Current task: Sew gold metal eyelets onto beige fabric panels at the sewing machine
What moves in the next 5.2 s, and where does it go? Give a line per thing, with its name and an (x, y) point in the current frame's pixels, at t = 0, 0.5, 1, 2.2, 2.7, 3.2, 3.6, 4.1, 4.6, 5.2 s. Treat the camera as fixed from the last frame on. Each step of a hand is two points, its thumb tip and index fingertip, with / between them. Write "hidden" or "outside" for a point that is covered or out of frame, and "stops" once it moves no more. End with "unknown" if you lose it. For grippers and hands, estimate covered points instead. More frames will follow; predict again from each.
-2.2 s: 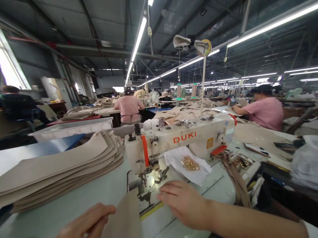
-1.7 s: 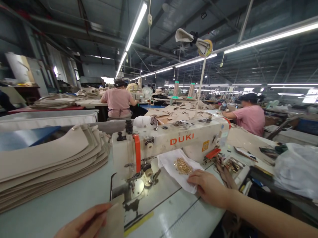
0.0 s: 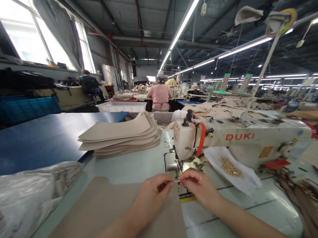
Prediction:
small gold metal eyelet: (179, 180) (178, 180) (178, 181) (180, 189) (176, 188) (176, 182) (174, 187) (175, 183) stops
small beige fabric tab: (175, 181) (174, 179) (174, 181) (175, 187) (179, 188) (172, 181) (172, 190) (173, 184) stops
left hand: (171, 184)/(174, 189) (169, 181)/(172, 184) (171, 182)/(173, 187) (177, 186)/(175, 191) (178, 186)/(174, 189) (175, 177)/(173, 179) (174, 190)/(172, 188) (172, 187)/(170, 187) (176, 185)/(171, 184) (173, 185)/(173, 184)
right hand: (183, 182)/(180, 182) (183, 183)/(179, 184) (180, 183)/(180, 184) (181, 188)/(179, 186) (180, 185)/(178, 184) (176, 181)/(177, 181) (175, 187)/(176, 186) (179, 187)/(179, 189) (178, 186)/(178, 187) (178, 185)/(177, 187)

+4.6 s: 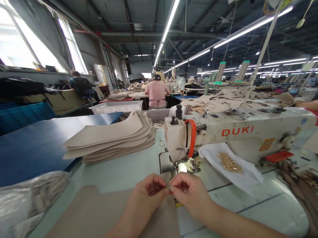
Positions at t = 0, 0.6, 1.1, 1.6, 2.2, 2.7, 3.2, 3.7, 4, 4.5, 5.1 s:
beige fabric panel: (113, 216) (113, 216) (113, 216) (112, 222) (117, 225) (118, 228) (119, 225) (119, 224) (120, 224) (117, 224) (120, 220)
small beige fabric tab: (168, 189) (168, 188) (171, 190) (170, 187) (171, 183) hidden hidden hidden hidden hidden hidden
left hand: (169, 190)/(164, 189) (167, 190)/(166, 189) (165, 193)/(167, 182) (159, 198)/(164, 181) (170, 189)/(172, 198) (167, 189)/(171, 196) (169, 189)/(171, 196) (172, 188)/(174, 193) (173, 187)/(174, 193) (172, 189)/(176, 194) (174, 190)/(179, 191)
right hand: (172, 191)/(172, 192) (172, 190)/(171, 191) (177, 192)/(176, 193) (173, 189)/(174, 191) (173, 188)/(175, 191) (186, 198)/(183, 203) (178, 219)/(179, 212) (178, 218)/(176, 216) (178, 217)/(175, 216) (178, 209)/(176, 205) (179, 202)/(177, 198)

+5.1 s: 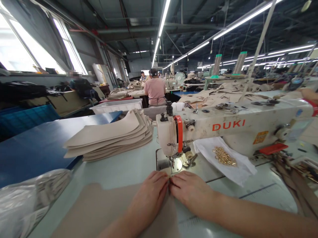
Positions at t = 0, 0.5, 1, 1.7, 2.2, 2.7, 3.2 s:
beige fabric panel: (118, 212) (132, 190) (135, 187) (130, 193) (130, 185) (131, 183) (131, 190)
left hand: (167, 184)/(172, 184) (171, 168)/(176, 170) (171, 167)/(175, 167) (169, 174)/(173, 166) (169, 173)/(174, 166) stops
right hand: (172, 195)/(171, 191) (177, 178)/(174, 177) (177, 178)/(174, 177) (177, 185)/(176, 183) (176, 184)/(177, 183) stops

